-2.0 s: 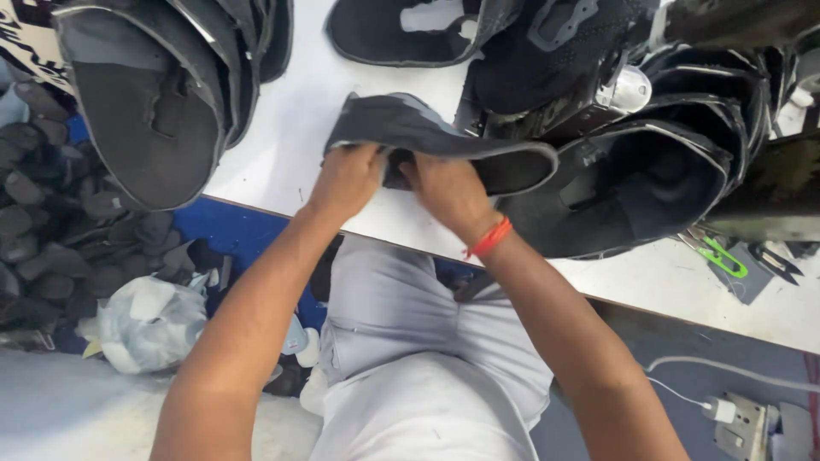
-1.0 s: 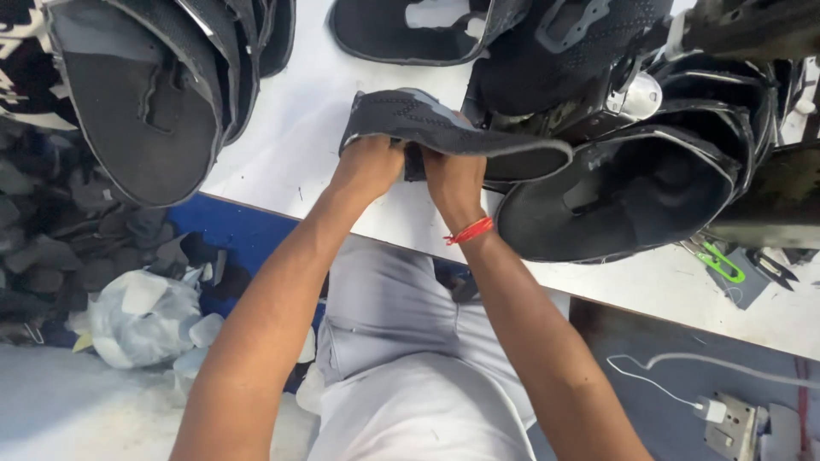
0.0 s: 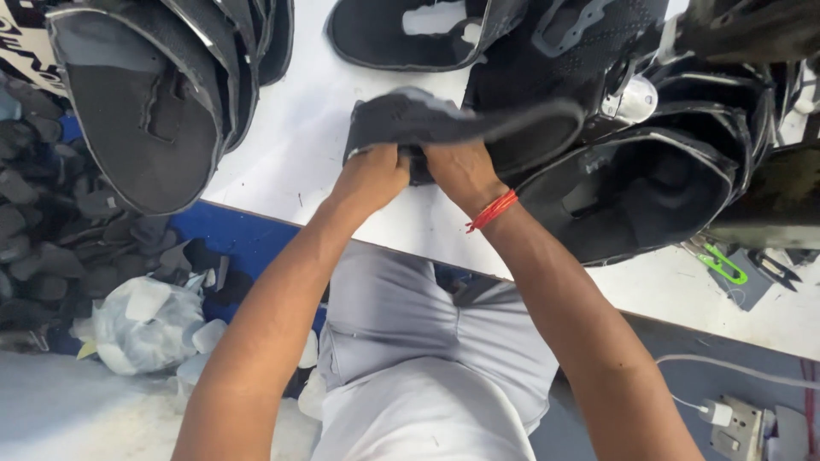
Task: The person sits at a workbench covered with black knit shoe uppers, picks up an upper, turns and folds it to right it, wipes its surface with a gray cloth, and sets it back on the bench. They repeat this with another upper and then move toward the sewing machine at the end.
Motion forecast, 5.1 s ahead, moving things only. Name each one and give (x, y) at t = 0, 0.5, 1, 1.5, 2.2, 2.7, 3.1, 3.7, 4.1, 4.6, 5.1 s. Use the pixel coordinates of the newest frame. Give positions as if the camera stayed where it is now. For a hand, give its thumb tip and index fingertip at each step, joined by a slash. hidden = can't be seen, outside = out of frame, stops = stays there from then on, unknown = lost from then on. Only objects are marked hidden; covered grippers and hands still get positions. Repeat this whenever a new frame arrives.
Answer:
black knit shoe upper: (451, 131) (455, 141) (461, 146) (463, 148) (469, 157) (471, 152) (463, 154) (463, 164) (465, 165) (451, 175) (461, 177)
left hand: (401, 157)/(394, 152) (404, 157)/(400, 148) (400, 162)/(408, 121) (404, 157)/(408, 95) (412, 177)/(418, 169) (417, 182)/(415, 168) (408, 189)/(414, 172) (418, 203)/(424, 179) (411, 206)/(428, 177) (443, 252)/(433, 181) (427, 278)/(433, 221)
right hand: (432, 143)/(415, 127) (434, 143)/(416, 120) (440, 148)/(433, 135) (441, 163)/(428, 129) (448, 166)/(449, 135) (454, 162)/(448, 137) (450, 150)/(443, 126) (457, 166)/(442, 153) (466, 181)/(447, 154) (440, 238)/(427, 218) (439, 206)/(418, 179)

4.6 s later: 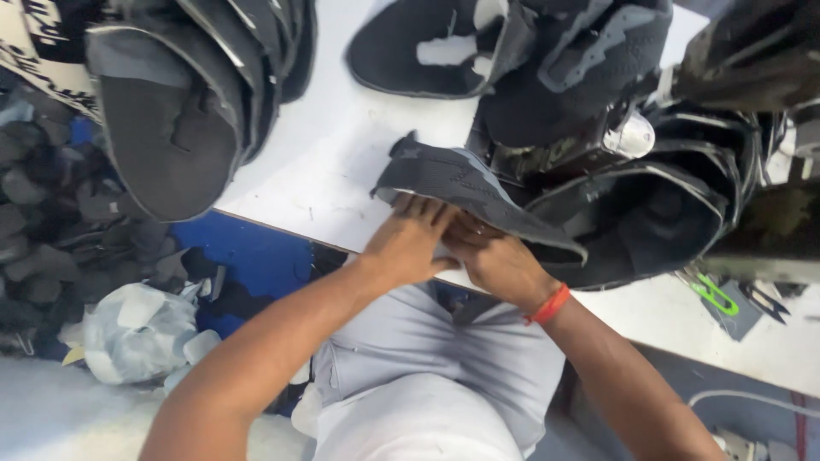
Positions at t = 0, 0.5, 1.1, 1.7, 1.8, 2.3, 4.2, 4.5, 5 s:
black knit shoe upper: (471, 195) (478, 195) (480, 190) (590, 275) (622, 287) (660, 251) stops
black knit shoe upper with gray lining: (441, 46) (441, 46) (441, 46) (441, 46) (441, 46) (441, 46) (523, 294) (518, 274) (495, 242)
left hand: (456, 268)/(448, 200) (440, 294)/(446, 238) (455, 280)/(463, 215) (493, 266)/(508, 227) (513, 270)/(541, 233) (583, 147)/(592, 94) (502, 396)/(529, 366) (485, 388)/(537, 352) (484, 368)/(504, 319)
right hand: (455, 254)/(443, 234) (453, 223)/(435, 197) (488, 202)/(491, 156) (552, 318)/(568, 291) (573, 326)/(590, 303) (660, 272)/(682, 281) (587, 419)/(589, 378) (645, 336)/(605, 306) (576, 334)/(561, 293)

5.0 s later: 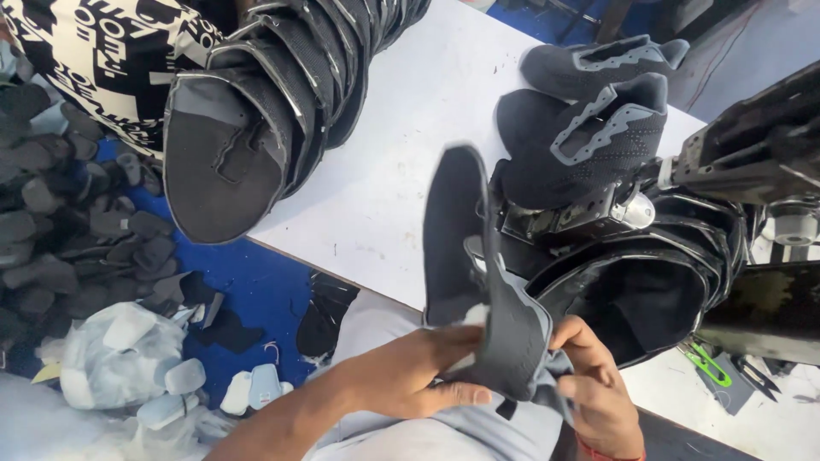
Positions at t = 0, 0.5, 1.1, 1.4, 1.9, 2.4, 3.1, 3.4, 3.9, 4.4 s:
black knit shoe upper with gray lining: (493, 295) (534, 295) (522, 273) (503, 257) (409, 251) (428, 270) (432, 274) (453, 282) (440, 295) (439, 266)
left hand: (483, 406)/(502, 363) (452, 396)/(532, 391) (448, 375)/(527, 362) (446, 361)/(520, 332) (439, 361)/(448, 329) (446, 351)/(439, 326) (439, 293)/(458, 270) (448, 328)/(456, 305) (431, 326)/(443, 320) (442, 317)/(444, 309)
right hand: (566, 384)/(553, 345) (562, 421)/(527, 381) (552, 366)/(543, 358) (592, 334)/(581, 330) (659, 316)/(651, 333) (541, 270)/(537, 270) (519, 334)/(520, 310) (508, 361)/(497, 320) (525, 392)/(522, 315) (554, 312)/(560, 312)

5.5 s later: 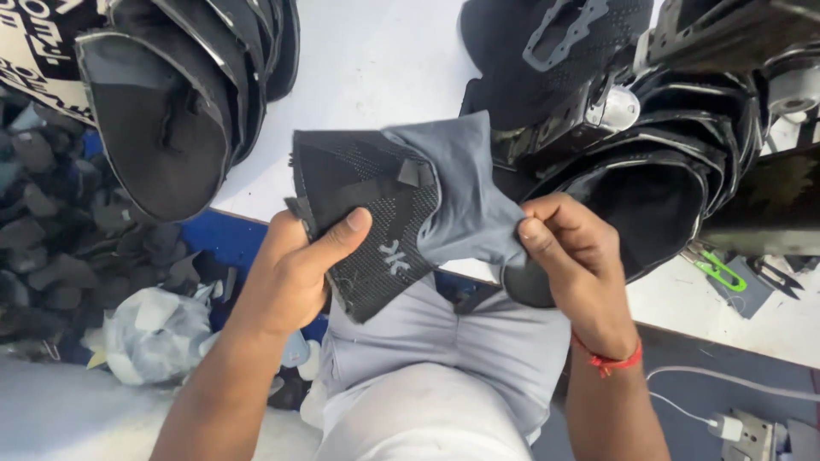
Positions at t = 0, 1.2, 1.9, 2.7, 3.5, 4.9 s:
black knit shoe upper with gray lining: (391, 211) (432, 261) (419, 262) (415, 248) (415, 256) (397, 209)
left hand: (367, 220)/(388, 220) (401, 232)/(431, 229) (389, 217)/(420, 216) (376, 201)/(413, 199) (372, 201)/(410, 202) (394, 266)/(403, 264)
right hand: (519, 231)/(515, 231) (464, 317)/(468, 264) (479, 330)/(473, 293) (469, 282)/(490, 278) (490, 287)/(492, 274) (466, 166)/(473, 173)

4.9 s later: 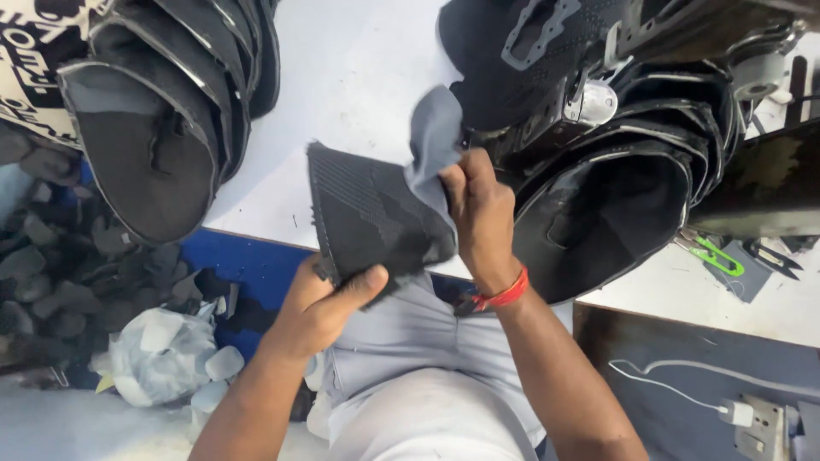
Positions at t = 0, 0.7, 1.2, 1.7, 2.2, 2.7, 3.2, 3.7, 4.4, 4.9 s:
black knit shoe upper with gray lining: (382, 211) (406, 135) (425, 148) (435, 150) (422, 124) (434, 124) (437, 164) (417, 175) (455, 144) (396, 129)
left hand: (380, 269)/(391, 266) (397, 209)/(387, 166) (389, 201)/(393, 192) (419, 207)/(415, 172) (426, 198)/(416, 166) (429, 204)/(418, 175) (426, 191)/(425, 159) (417, 206)/(417, 184) (424, 166)/(415, 160) (393, 189)/(395, 172)
right hand: (449, 165)/(457, 171) (428, 173)/(419, 153) (428, 183)/(426, 159) (432, 171)/(440, 163) (409, 155)/(413, 150) (427, 172)/(425, 164) (431, 189)/(416, 175) (429, 201)/(416, 168) (432, 225)/(421, 191) (429, 200)/(424, 163)

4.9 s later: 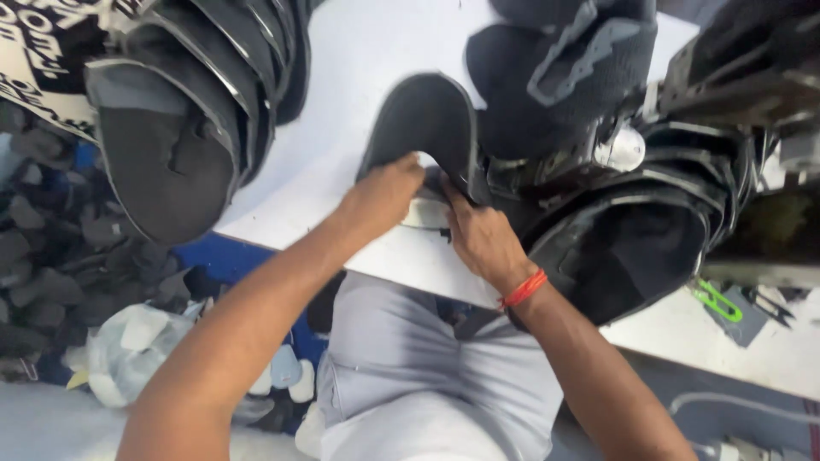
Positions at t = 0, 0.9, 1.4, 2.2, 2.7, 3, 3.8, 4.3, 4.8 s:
black knit shoe upper with gray lining: (423, 138) (432, 162) (431, 178) (441, 175) (429, 190) (430, 208) (442, 195) (426, 180) (356, 190)
left hand: (414, 198)/(417, 182) (436, 189)/(431, 178) (414, 211)/(425, 185) (434, 202)/(437, 186) (408, 221)/(419, 189) (419, 239)/(429, 205) (416, 252)/(423, 236) (447, 311)/(443, 312) (366, 210)/(379, 193)
right hand: (449, 213)/(447, 175) (450, 214)/(437, 174) (454, 223)/(439, 185) (456, 217)/(448, 190) (467, 229)/(437, 198) (432, 256)/(439, 205) (459, 229)/(433, 206) (391, 234)/(392, 196) (401, 200)/(409, 201)

